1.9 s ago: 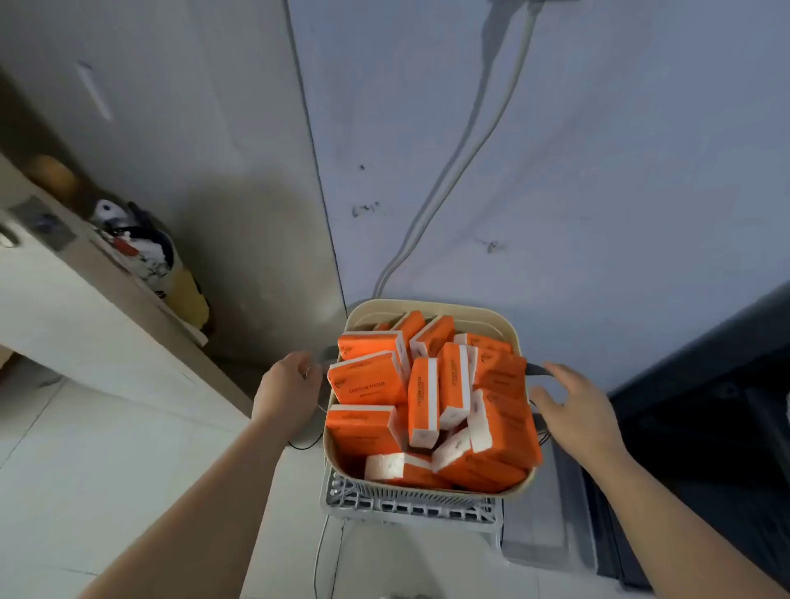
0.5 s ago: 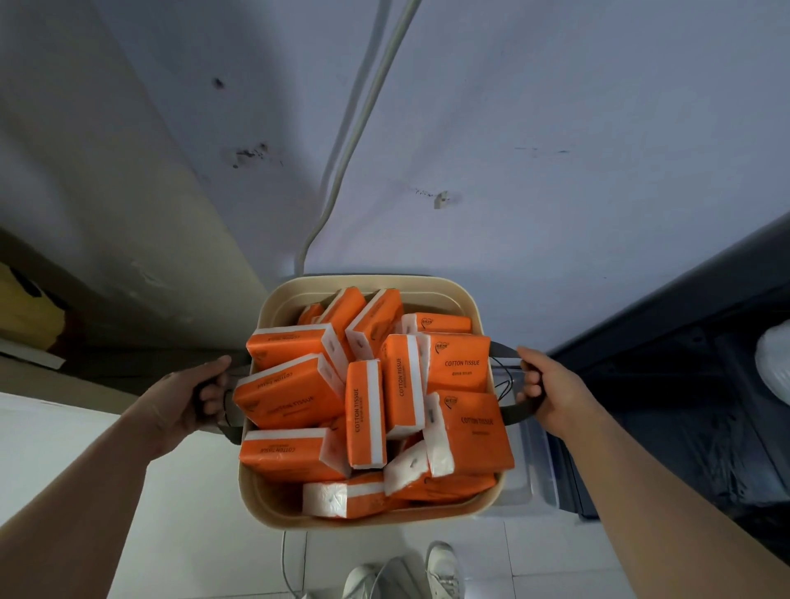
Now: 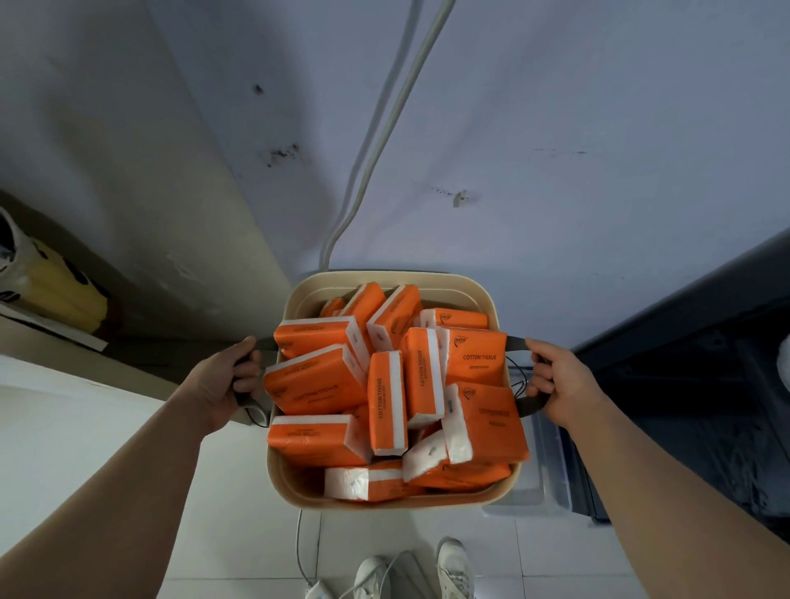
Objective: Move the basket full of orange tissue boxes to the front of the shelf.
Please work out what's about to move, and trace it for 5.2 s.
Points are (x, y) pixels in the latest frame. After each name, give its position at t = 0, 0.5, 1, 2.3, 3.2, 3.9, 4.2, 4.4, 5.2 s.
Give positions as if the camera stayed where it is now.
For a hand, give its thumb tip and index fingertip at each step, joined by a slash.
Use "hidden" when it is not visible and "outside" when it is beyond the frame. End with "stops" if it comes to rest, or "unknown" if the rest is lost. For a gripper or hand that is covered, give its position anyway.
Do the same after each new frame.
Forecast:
beige basket with dark handles: (395, 389) (400, 413) (472, 492) outside hidden hidden hidden hidden hidden
orange tissue pack: (315, 380) (315, 403) (379, 458) outside hidden hidden hidden hidden hidden
orange tissue pack: (474, 356) (487, 377) (601, 479) hidden hidden hidden hidden hidden hidden
orange tissue pack: (423, 375) (435, 397) (524, 484) outside hidden hidden hidden hidden hidden
orange tissue pack: (486, 422) (502, 450) (603, 584) hidden hidden hidden hidden hidden hidden
orange tissue pack: (454, 466) (465, 499) outside outside outside hidden hidden hidden hidden
left hand: (254, 341)/(254, 360) (254, 351)/(251, 374) (317, 366)/(310, 394) outside unknown
right hand: (526, 343)/(534, 357) (539, 361)/(547, 375) (675, 478)/(687, 504) unknown

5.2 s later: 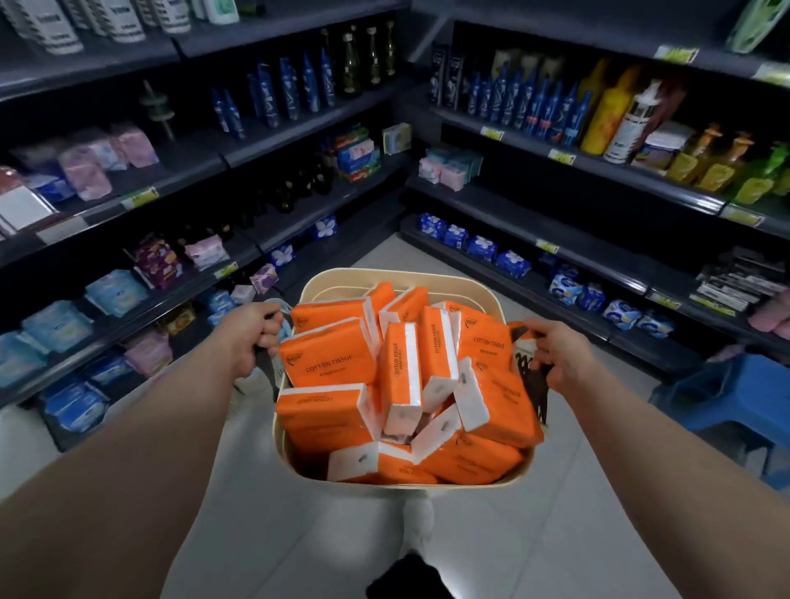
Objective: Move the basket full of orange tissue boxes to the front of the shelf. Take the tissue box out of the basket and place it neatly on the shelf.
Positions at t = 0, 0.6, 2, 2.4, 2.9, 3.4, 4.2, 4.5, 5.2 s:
beige basket with dark handles: (402, 379) (411, 262) (424, 202) (422, 217) (421, 241) (428, 264) (430, 271) stops
orange tissue pack: (327, 356) (356, 240) (393, 180) (394, 197) (398, 223) (405, 248) (408, 257) stops
orange tissue pack: (483, 342) (468, 213) (459, 166) (453, 186) (449, 215) (454, 242) (456, 251) stops
orange tissue pack: (437, 356) (436, 224) (439, 170) (435, 190) (433, 218) (439, 245) (442, 254) stops
orange tissue pack: (499, 401) (478, 245) (459, 185) (452, 204) (448, 232) (453, 258) stops
orange tissue pack: (467, 452) (456, 279) (443, 202) (438, 218) (435, 244) (441, 270) stops
left hand: (280, 305)/(279, 317) (322, 199)/(319, 202) (379, 148)/(379, 147) (383, 169)/(384, 169) (387, 200)/(387, 199) (395, 228)/(398, 228) (398, 238)/(400, 238) (396, 234)/(397, 236) (429, 214)/(427, 219)
right hand: (519, 324)/(519, 330) (497, 204)/(502, 208) (479, 168)/(479, 169) (472, 189)/(471, 188) (465, 216)/(466, 216) (467, 240)/(467, 242) (471, 248)/(471, 250) (471, 244)/(472, 248) (459, 225)/(459, 222)

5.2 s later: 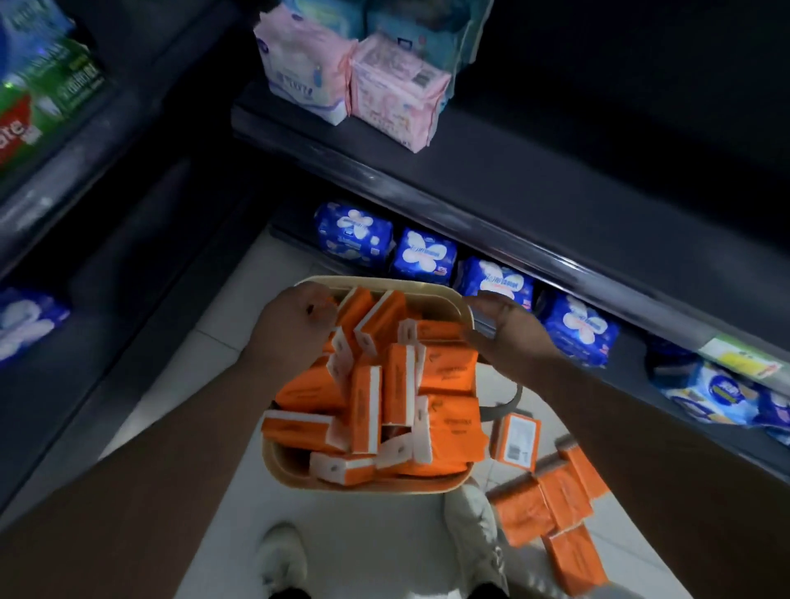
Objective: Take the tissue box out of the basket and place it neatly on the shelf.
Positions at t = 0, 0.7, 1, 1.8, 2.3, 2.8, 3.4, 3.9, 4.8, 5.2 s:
orange tissue pack: (311, 385) (311, 385) (312, 377) (316, 348) (329, 356) (427, 391) (548, 364) (643, 243) (594, 94) (598, 82)
orange tissue pack: (446, 369) (446, 369) (446, 369) (445, 368) (482, 354) (673, 385) outside outside (696, 118) (684, 117)
left hand: (338, 303)/(336, 305) (365, 305)/(353, 291) (362, 359)/(339, 338) (342, 406)/(318, 376) (352, 426)/(346, 400) (466, 486)/(375, 441) (621, 395)/(482, 358) (668, 272)/(634, 247) (580, 83)/(577, 43) (572, 63)/(572, 53)
right hand: (459, 326)/(453, 303) (421, 315)/(413, 281) (426, 328)/(420, 291) (449, 384)/(430, 339) (486, 360)/(499, 350) (683, 408)/(692, 364) outside outside (705, 122)/(729, 84) (700, 128)/(719, 86)

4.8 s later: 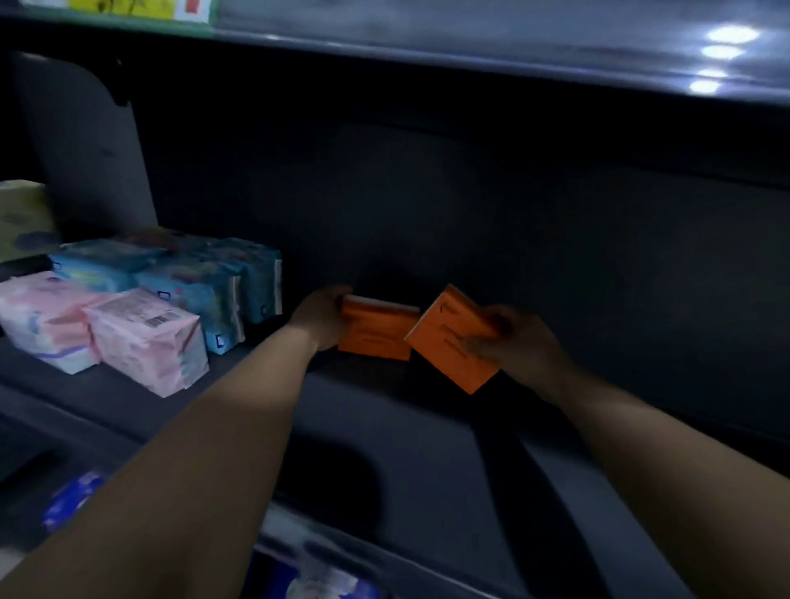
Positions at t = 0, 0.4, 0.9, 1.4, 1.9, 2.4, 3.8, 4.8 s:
orange tissue pack: (377, 329) (385, 320) (381, 318) (392, 298) stops
orange tissue pack: (457, 338) (454, 340) (430, 347) (384, 335) (378, 331) (382, 317) stops
orange tissue pack: hidden hidden hidden hidden hidden hidden outside (153, 532)
orange tissue pack: outside outside outside outside outside outside outside (414, 508)
left hand: (355, 319)/(350, 291) (353, 306)/(359, 300) (361, 327)/(361, 314) (310, 320)/(304, 302) (311, 333)/(306, 310) (170, 508)/(174, 457) outside (96, 549)/(26, 501)
right hand: (462, 341)/(473, 310) (468, 348)/(473, 313) (442, 352)/(446, 326) (397, 334)/(425, 313) (388, 345)/(425, 308) (348, 501)/(377, 426) outside (419, 514)/(440, 466)

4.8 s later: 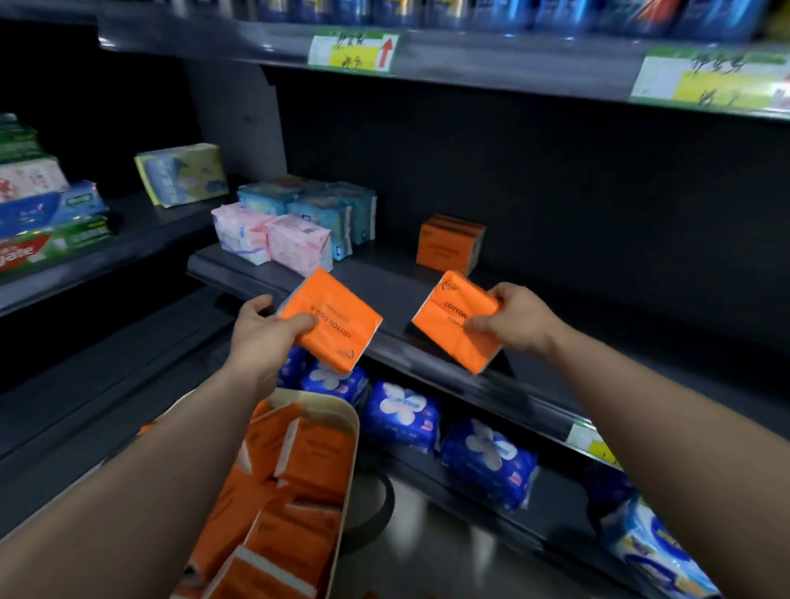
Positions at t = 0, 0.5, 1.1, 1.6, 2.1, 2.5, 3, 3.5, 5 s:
orange tissue pack: (331, 320) (397, 273) (431, 262) (440, 256) (439, 242) stops
orange tissue pack: (460, 321) (500, 280) (504, 260) (499, 262) (448, 269) (428, 266) (430, 256) stops
left hand: (313, 317)/(275, 301) (395, 268)/(387, 247) (415, 264)/(414, 236) (424, 244)/(422, 240) (390, 247)/(391, 240) (376, 251)/(384, 248) (369, 274)/(375, 270) (263, 391)/(267, 383) (192, 388)/(181, 376)
right hand: (463, 324)/(477, 306) (503, 277)/(520, 263) (511, 259)/(515, 242) (506, 265)/(510, 244) (455, 268)/(460, 243) (433, 263)/(445, 238) (435, 288)/(450, 257) (396, 380)/(408, 340) (300, 453)/(300, 428)

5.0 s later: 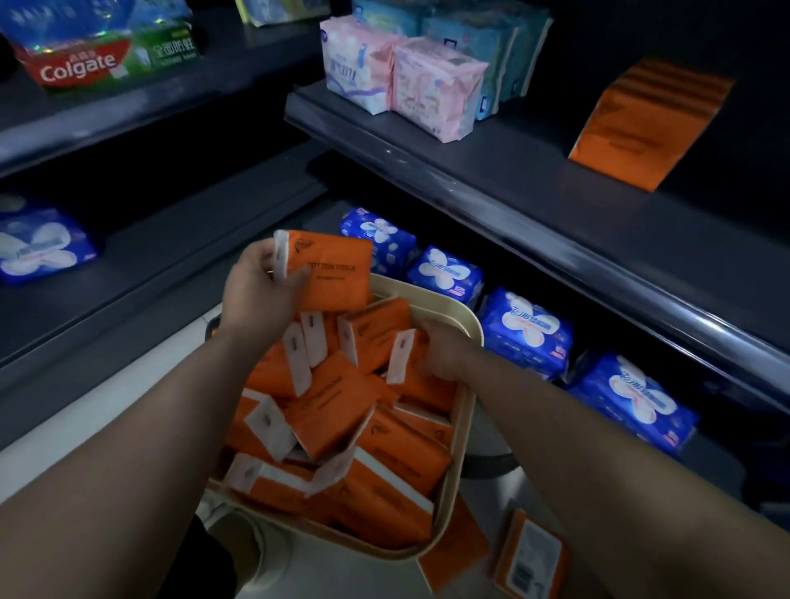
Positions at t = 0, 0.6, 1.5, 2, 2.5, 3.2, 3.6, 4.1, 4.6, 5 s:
orange tissue pack: (325, 270) (337, 239) (630, 153) (621, 152) (629, 121) stops
orange tissue pack: (422, 368) (439, 326) outside (777, 111) (650, 153) (613, 155) stops
orange tissue pack: (373, 498) (373, 498) (373, 498) (373, 498) (373, 498) (373, 498) (373, 498) (373, 498) (371, 490) (312, 344)
left hand: (305, 261)/(291, 244) (315, 231)/(304, 213) (599, 138)/(600, 115) (593, 140)/(587, 117) (536, 121)/(532, 114) (521, 136)/(521, 131) (488, 175)/(486, 167) (357, 438)/(359, 385) (353, 485)/(372, 438) (292, 341)/(288, 314)
right hand: (413, 355)/(410, 326) (424, 309)/(429, 292) outside outside (653, 154)/(680, 110) (628, 138)/(664, 85) (596, 228)/(619, 174) (453, 399)/(454, 359) (442, 428)/(439, 404) (423, 441)/(419, 423)

